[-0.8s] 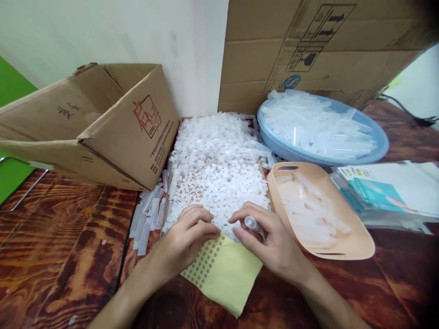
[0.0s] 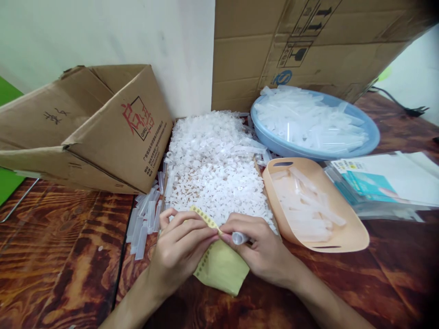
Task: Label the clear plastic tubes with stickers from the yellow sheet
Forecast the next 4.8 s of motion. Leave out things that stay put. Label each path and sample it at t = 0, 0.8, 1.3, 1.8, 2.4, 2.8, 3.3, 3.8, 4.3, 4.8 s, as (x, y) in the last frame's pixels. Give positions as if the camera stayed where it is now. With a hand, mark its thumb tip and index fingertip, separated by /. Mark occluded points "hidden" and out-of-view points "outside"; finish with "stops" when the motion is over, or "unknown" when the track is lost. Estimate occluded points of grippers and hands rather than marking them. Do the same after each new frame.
yellow sticker sheet: (218, 259) (220, 263) (220, 270) (211, 276) (209, 280) (209, 278) (207, 271) (206, 268) (201, 263) (198, 263)
clear plastic tube: (240, 239) (239, 243) (238, 241) (230, 239) (229, 241) (229, 241) (248, 254) (325, 200) hidden hidden
left hand: (211, 233)/(218, 233) (211, 233)/(214, 237) (210, 232)/(212, 240) (218, 236)/(218, 244) (219, 236)/(217, 243) (217, 238)/(220, 233) (203, 223)/(209, 225) (200, 218)/(203, 224) (178, 211)/(193, 202) (184, 202)/(188, 205)
right hand: (222, 236)/(215, 244) (224, 238)/(217, 247) (223, 239)/(217, 248) (219, 238)/(219, 241) (220, 240)/(220, 246) (222, 244)/(218, 245) (241, 260)/(251, 267) (305, 198)/(312, 204) (298, 132)/(281, 133) (265, 191)/(266, 188)

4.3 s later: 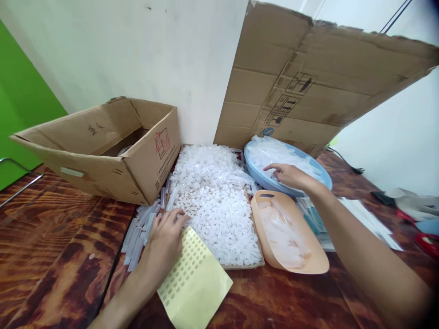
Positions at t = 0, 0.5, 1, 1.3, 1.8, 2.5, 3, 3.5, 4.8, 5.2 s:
yellow sticker sheet: (193, 279) (192, 277) (197, 273) (198, 274) (197, 270) (193, 273) (194, 278) (200, 272) (205, 275) (206, 275)
clear plastic tube: hidden (267, 216) (211, 237) (210, 237) (210, 243) (214, 229) (222, 248) (216, 229) (220, 241) (220, 240)
left hand: (177, 225)/(191, 218) (186, 216)/(188, 220) (198, 223)/(198, 224) (202, 231)/(198, 237) (206, 238)/(195, 248) (189, 218)/(194, 218) (199, 230)/(204, 224) (199, 230)/(204, 227) (203, 243)/(213, 236) (205, 242)/(212, 239)
right hand: (278, 172)/(267, 171) (254, 211)/(255, 210) (213, 246)/(204, 229) (217, 243)/(204, 232) (216, 242)/(201, 245) (218, 226)/(208, 222) (216, 232)/(214, 229) (230, 236)/(220, 226) (231, 233)/(226, 241) (228, 241)/(222, 240)

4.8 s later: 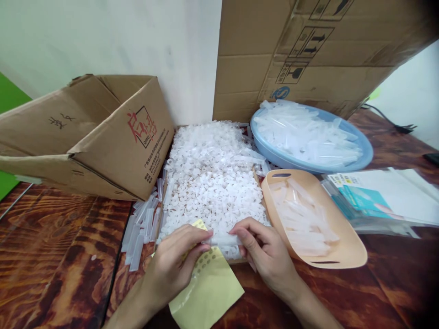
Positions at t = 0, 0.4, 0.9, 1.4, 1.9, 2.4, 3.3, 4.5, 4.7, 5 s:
yellow sticker sheet: (206, 283) (207, 283) (206, 289) (204, 272) (205, 269) (208, 267) (214, 270) (210, 263) (205, 258) (198, 257)
clear plastic tube: (224, 239) (223, 239) (240, 225) (249, 229) (245, 241) (238, 240) (243, 257) (242, 250) (244, 253) (233, 261)
left hand: (203, 242)/(214, 236) (204, 242)/(212, 239) (220, 272)/(216, 230) (211, 247)/(215, 241) (212, 249)/(215, 231) (214, 248)/(217, 234) (209, 248)/(217, 250) (204, 244)/(207, 251) (213, 252)/(216, 258) (221, 257)/(223, 264)
right hand: (237, 228)/(232, 236) (233, 239)/(226, 238) (243, 225)/(243, 220) (236, 227)/(237, 235) (226, 237)/(226, 245) (220, 243)/(221, 241) (217, 248)/(210, 258) (223, 243)/(225, 245) (226, 240)/(235, 252) (215, 252)/(221, 258)

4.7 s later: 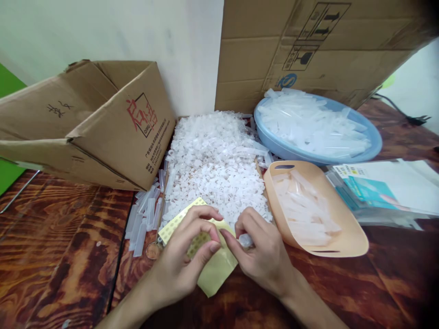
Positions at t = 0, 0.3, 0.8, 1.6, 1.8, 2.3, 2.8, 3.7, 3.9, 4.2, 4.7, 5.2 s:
yellow sticker sheet: (206, 245) (199, 244) (200, 244) (208, 249) (212, 251) (209, 253) (206, 248) (207, 255) (207, 252) (207, 253) (207, 256) (211, 249)
clear plastic tube: (245, 240) (233, 248) (233, 248) (245, 253) (261, 257) hidden hidden hidden hidden hidden hidden hidden
clear plastic tube: hidden hidden hidden hidden hidden hidden hidden (215, 222) (214, 226) (213, 232) (218, 231) (216, 198)
left hand: (214, 240)/(217, 245) (222, 245)/(224, 250) (222, 245)/(225, 249) (199, 227)/(205, 213) (197, 226)/(204, 214) (188, 216)/(198, 201) (175, 207)/(187, 206) (200, 219)/(209, 221) (201, 223)/(210, 222) (201, 224)/(209, 226) (209, 227)/(215, 226) (195, 211)/(200, 205)
right hand: (227, 228)/(236, 239) (216, 239)/(222, 246) (220, 237)/(222, 245) (238, 252)/(243, 262) (269, 256)/(269, 270) (314, 159)/(310, 170) (326, 129)/(308, 126) (221, 228)/(209, 221) (223, 232)/(211, 225) (226, 236)/(212, 233) (228, 231)/(213, 226) (223, 202)/(217, 202)

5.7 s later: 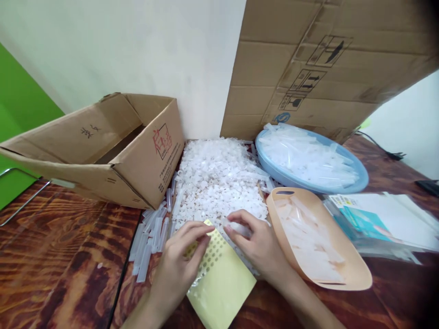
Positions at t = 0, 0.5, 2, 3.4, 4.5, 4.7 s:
yellow sticker sheet: (218, 276) (221, 276) (225, 277) (226, 265) stops
clear plastic tube: (240, 229) (246, 244) (226, 252) (257, 244) (256, 268) (255, 269)
left hand: (208, 238)/(216, 230) (210, 241)/(217, 238) (211, 252)/(218, 246) (214, 252)/(225, 239) (216, 254)/(222, 252) (212, 252)/(218, 256)
right hand: (227, 226)/(226, 223) (233, 242)/(225, 237) (239, 254)/(233, 261) (242, 246)/(240, 245) (229, 255)/(226, 270) (228, 255)/(227, 273)

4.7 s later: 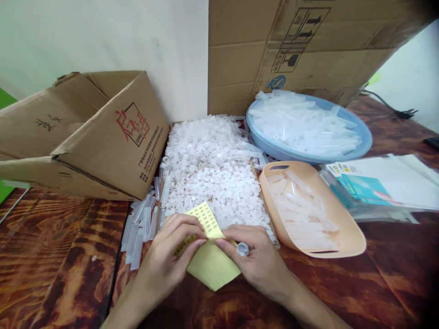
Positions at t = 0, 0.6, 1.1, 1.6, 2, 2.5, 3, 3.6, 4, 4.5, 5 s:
yellow sticker sheet: (211, 250) (212, 251) (201, 244) (199, 239) (199, 237) (199, 238) (200, 245) (209, 248) (209, 251) (206, 254) (206, 249)
clear plastic tube: (243, 249) (242, 247) (232, 260) (228, 264) (227, 266) (228, 266) (229, 266) (264, 244) (287, 229) (315, 211) hidden
left hand: (198, 237)/(204, 240) (198, 237)/(203, 243) (209, 250)/(210, 257) (217, 260)/(219, 266) (217, 261)/(218, 267) (215, 264)/(219, 267) (209, 252)/(211, 232) (196, 233)/(200, 225) (192, 228)/(196, 221) (187, 231)/(194, 225) (168, 221)/(183, 210)
right hand: (214, 238)/(215, 255) (214, 237)/(215, 252) (218, 243)/(227, 260) (217, 253)/(222, 265) (220, 254)/(222, 265) (219, 256)/(220, 266) (209, 256)/(224, 270) (243, 251)/(253, 269) (289, 220)/(301, 247) (315, 202)/(313, 226) (307, 130)/(303, 139)

